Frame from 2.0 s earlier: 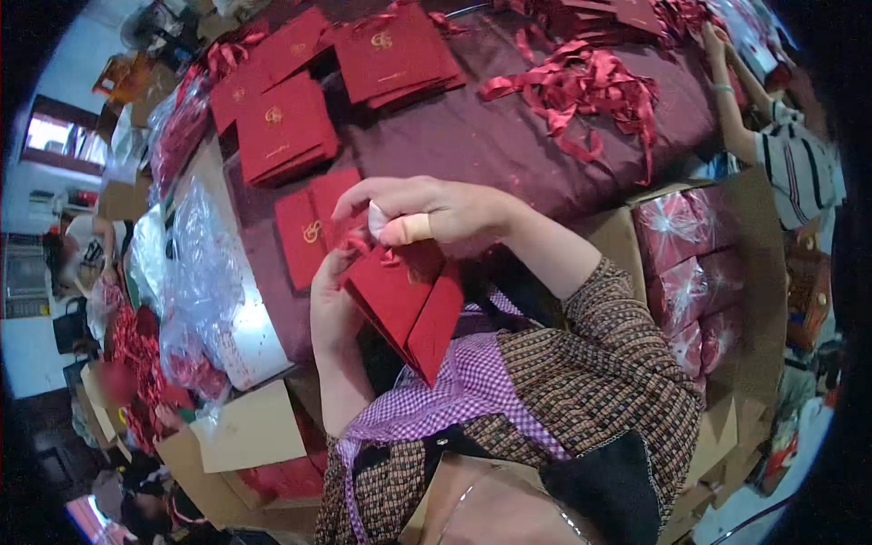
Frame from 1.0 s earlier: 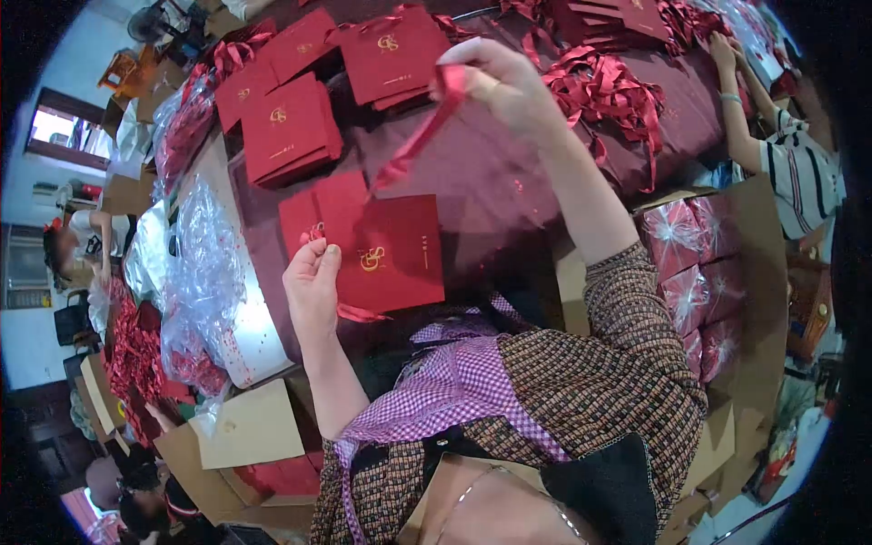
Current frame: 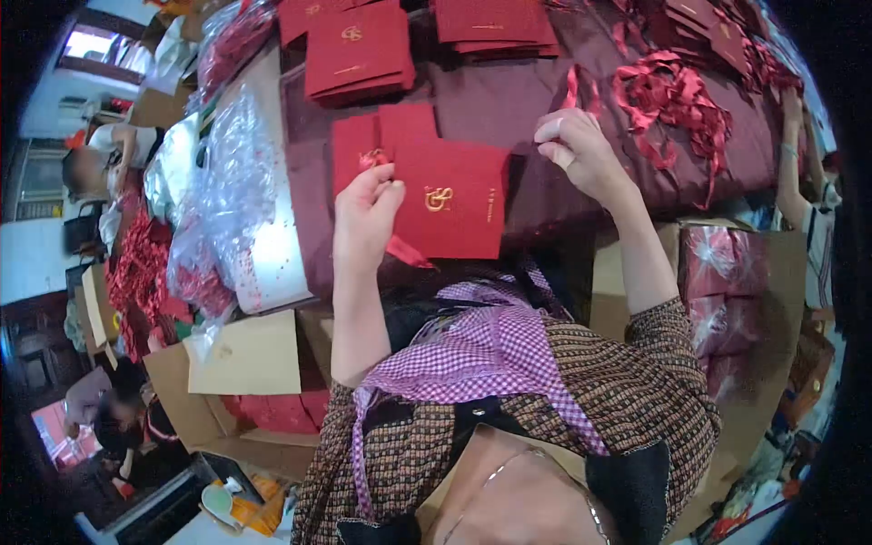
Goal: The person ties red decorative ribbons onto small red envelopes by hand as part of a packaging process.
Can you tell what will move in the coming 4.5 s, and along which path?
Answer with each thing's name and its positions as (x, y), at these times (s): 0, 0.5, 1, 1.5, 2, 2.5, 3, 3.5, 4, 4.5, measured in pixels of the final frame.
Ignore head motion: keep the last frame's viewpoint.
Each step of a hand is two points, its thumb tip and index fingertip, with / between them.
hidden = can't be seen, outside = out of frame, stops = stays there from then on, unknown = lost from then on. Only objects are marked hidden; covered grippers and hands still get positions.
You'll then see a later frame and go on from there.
red paper gift bag with gold logo: (447, 199) (447, 201) (449, 206) (461, 222) (470, 212) (467, 220) (469, 214) (474, 212) (455, 187) (449, 170)
red satin ribbon: (574, 89) (547, 129) (543, 129) (540, 131) (561, 132) (410, 173) (428, 169) (433, 162) (480, 151) (468, 137)
left hand: (398, 183)/(398, 167) (403, 183)/(402, 163) (409, 188)/(406, 165) (421, 192)/(418, 171) (421, 182)/(418, 174) (351, 165)/(363, 167) (402, 192)/(393, 182) (428, 201)/(414, 191) (406, 179)/(401, 181) (393, 173)/(399, 172)
right hand: (545, 151)/(546, 139) (445, 172)/(444, 161) (437, 174)/(444, 168) (438, 171)/(450, 169) (451, 194)/(457, 169) (463, 161)/(458, 160) (461, 146)/(452, 141) (461, 144)/(451, 138) (553, 172)/(551, 155) (581, 155)/(557, 135)

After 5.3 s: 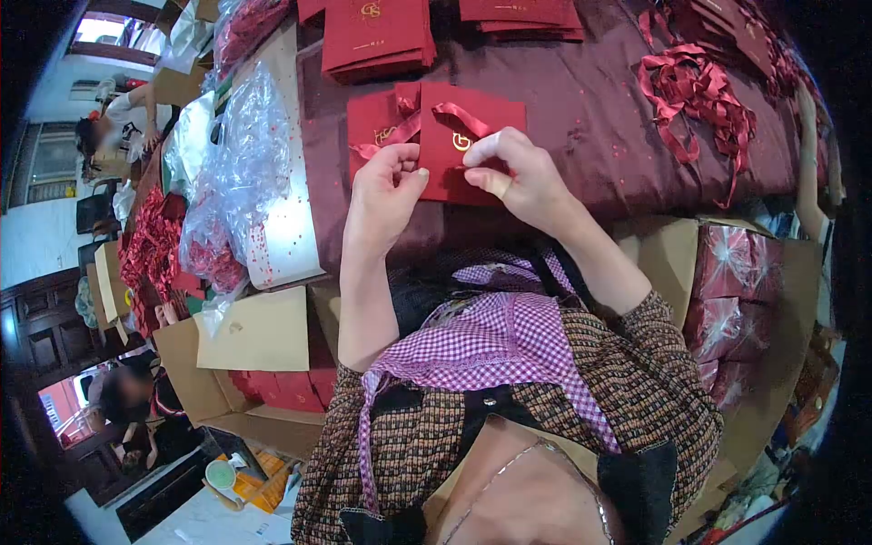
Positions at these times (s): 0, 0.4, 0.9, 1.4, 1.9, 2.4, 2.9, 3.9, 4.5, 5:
red paper gift bag with gold logo: (470, 142) (470, 140) (463, 121) (457, 113) (448, 143) (465, 229) (476, 247) outside outside outside
red satin ribbon: (461, 117) (456, 113) (455, 110) (446, 102) (439, 117) (407, 159) (411, 205) outside outside hidden
left hand: (425, 171)/(422, 149) (428, 172)/(426, 152) (435, 171)/(433, 158) (423, 162)/(418, 146) (419, 175)/(423, 158) (428, 226)/(431, 220) (360, 184)/(368, 182) (367, 3)/(391, 4) outside outside
right hand: (472, 176)/(472, 160) (454, 169)/(459, 162) (455, 175)/(459, 168) (452, 167)/(446, 144) (449, 168)/(451, 163) (437, 204)/(414, 169) (486, 244)/(492, 232) outside (553, 0)/outside (552, 20)/(530, 4)

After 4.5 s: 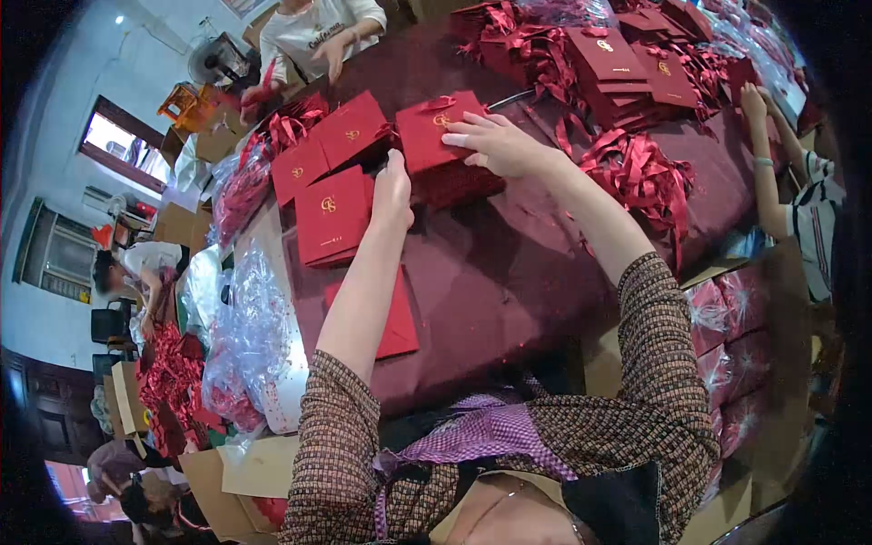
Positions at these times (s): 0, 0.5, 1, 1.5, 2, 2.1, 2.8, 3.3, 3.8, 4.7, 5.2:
red paper gift bag with gold logo: (441, 132) (456, 149) (454, 158) stops
red paper gift bag with gold logo: (388, 320) (388, 320) (388, 320) (388, 320) (388, 320) (377, 309) (384, 319) (408, 322) (404, 328) (409, 347) (413, 352)
red satin ribbon: hidden hidden hidden (570, 236) (451, 279) (452, 280) (471, 261) (451, 267) (443, 268) (445, 284) (449, 282)
left hand: (393, 150)/(416, 156) (450, 148)/(440, 122) (451, 149)/(439, 127) (384, 194)/(375, 175) (339, 309)/(324, 308) (345, 309)/(328, 308) (340, 312)/(331, 317) (363, 322)/(354, 312) (359, 327)/(355, 317) (366, 337)/(362, 321) (368, 338)/(367, 326)
right hand: (466, 162)/(447, 135) (474, 175)/(454, 164) (560, 154)/(547, 140) (574, 245)/(568, 234) (478, 270)/(472, 244) (484, 264)/(476, 246) (487, 261)/(488, 250) (473, 270)/(472, 247) (469, 314)/(467, 307) (385, 328)/(383, 322) (388, 334)/(387, 329)

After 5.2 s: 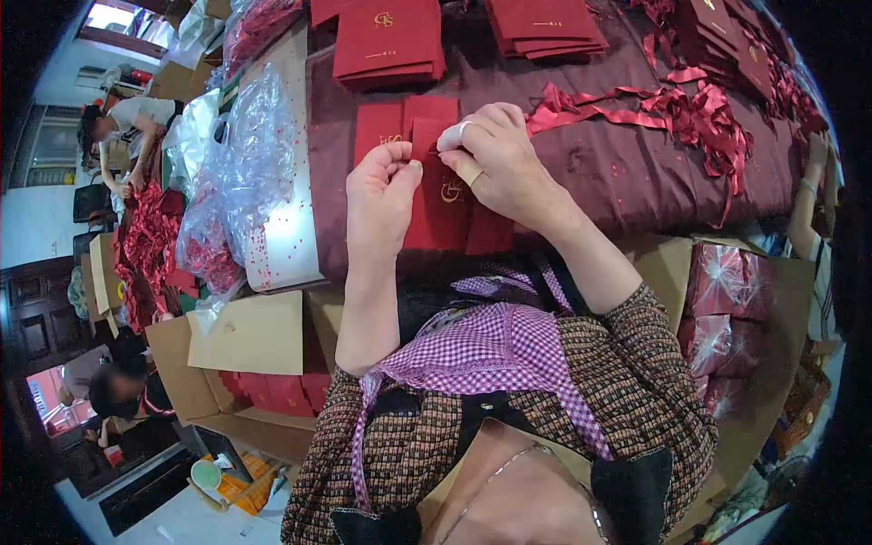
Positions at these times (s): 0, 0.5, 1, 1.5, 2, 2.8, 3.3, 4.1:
red paper gift bag with gold logo: (456, 199) (463, 207) (473, 198) (481, 203) (474, 202) (476, 205) (481, 224) (472, 207)
left hand: (417, 163)/(416, 148) (430, 167)/(429, 148) (431, 161)/(429, 144) (438, 178)/(445, 160) (436, 173)/(431, 153) (440, 164)/(438, 151) (445, 165)/(443, 147) (427, 166)/(426, 156)
right hand: (449, 159)/(451, 151) (457, 157)/(461, 154) (468, 140)/(469, 130) (469, 134)/(471, 125) (469, 154)/(474, 147) (470, 163)/(471, 157) (462, 158)/(466, 152) (463, 165)/(456, 140)

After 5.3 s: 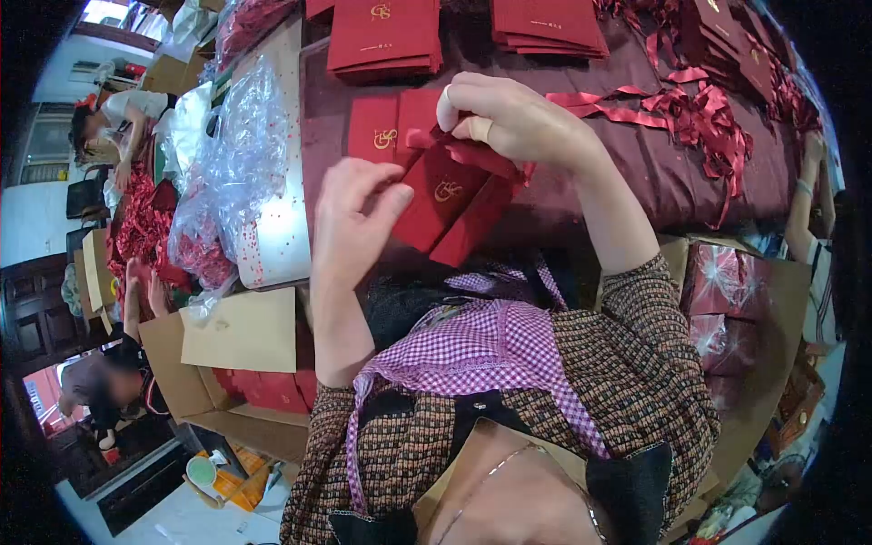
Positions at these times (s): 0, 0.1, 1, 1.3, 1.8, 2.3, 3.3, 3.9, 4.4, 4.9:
red paper gift bag with gold logo: (456, 199) (460, 201) (409, 163) (411, 161) (411, 161) (416, 157) (416, 157) (426, 145) (432, 154) (435, 159)
red satin ribbon: (480, 157) (485, 161) (470, 137) (428, 148) (434, 142) (427, 133) (412, 126) (410, 124) (417, 133) (428, 127)
left hand: (398, 188)/(390, 173) (413, 194)/(403, 181) (356, 165)/(353, 167) (360, 162)/(350, 164) (357, 159)/(352, 160) (369, 179)/(368, 156) (382, 183)/(375, 159) (385, 188)/(383, 172) (395, 191)/(391, 175) (397, 188)/(393, 172)
right hand: (457, 127)/(455, 121) (453, 129)/(447, 123) (570, 155)/(548, 140) (552, 216)/(533, 212) (500, 207)/(476, 197) (472, 196)/(467, 187) (408, 184)/(412, 177) (407, 189)/(410, 177) (419, 184)/(430, 184) (428, 191)/(430, 177)

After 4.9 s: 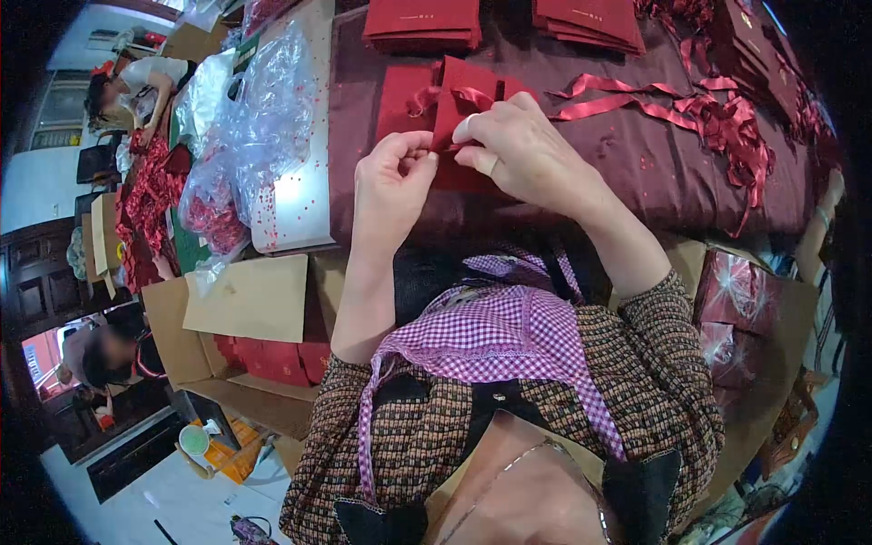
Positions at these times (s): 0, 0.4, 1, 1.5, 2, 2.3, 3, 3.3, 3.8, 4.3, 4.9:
red paper gift bag with gold logo: (474, 129) (479, 140) (497, 201) (491, 214) (481, 222) (464, 179) (462, 158) (461, 162) (468, 165) (471, 168) (484, 189)
red satin ribbon: (470, 97) (475, 100) (471, 159) (419, 149) (437, 163) (372, 124) (381, 125) (386, 124) (390, 123) (393, 124) (404, 123)
red satin ribbon: (599, 84) (599, 84) (599, 84) (599, 84) (599, 84) (599, 84) (599, 96) (582, 104) (584, 106) (607, 101) (618, 113)
left hand: (431, 155)/(428, 139) (433, 157)/(439, 139) (449, 173)/(450, 168) (355, 124)/(369, 133) (427, 166)/(447, 142) (397, 149)/(398, 138) (412, 142)/(410, 129) (416, 142)/(413, 129) (426, 145)/(422, 130) (426, 149)/(423, 128) (427, 148)/(429, 133)
right hand: (465, 160)/(468, 147) (470, 159)/(473, 155) (481, 164)/(480, 156) (490, 171)/(491, 164) (467, 185)/(471, 177) (530, 96)/(530, 69) (493, 112)/(489, 98) (458, 136)/(456, 120) (454, 128)/(464, 121) (458, 137)/(457, 119) (468, 151)/(473, 140)

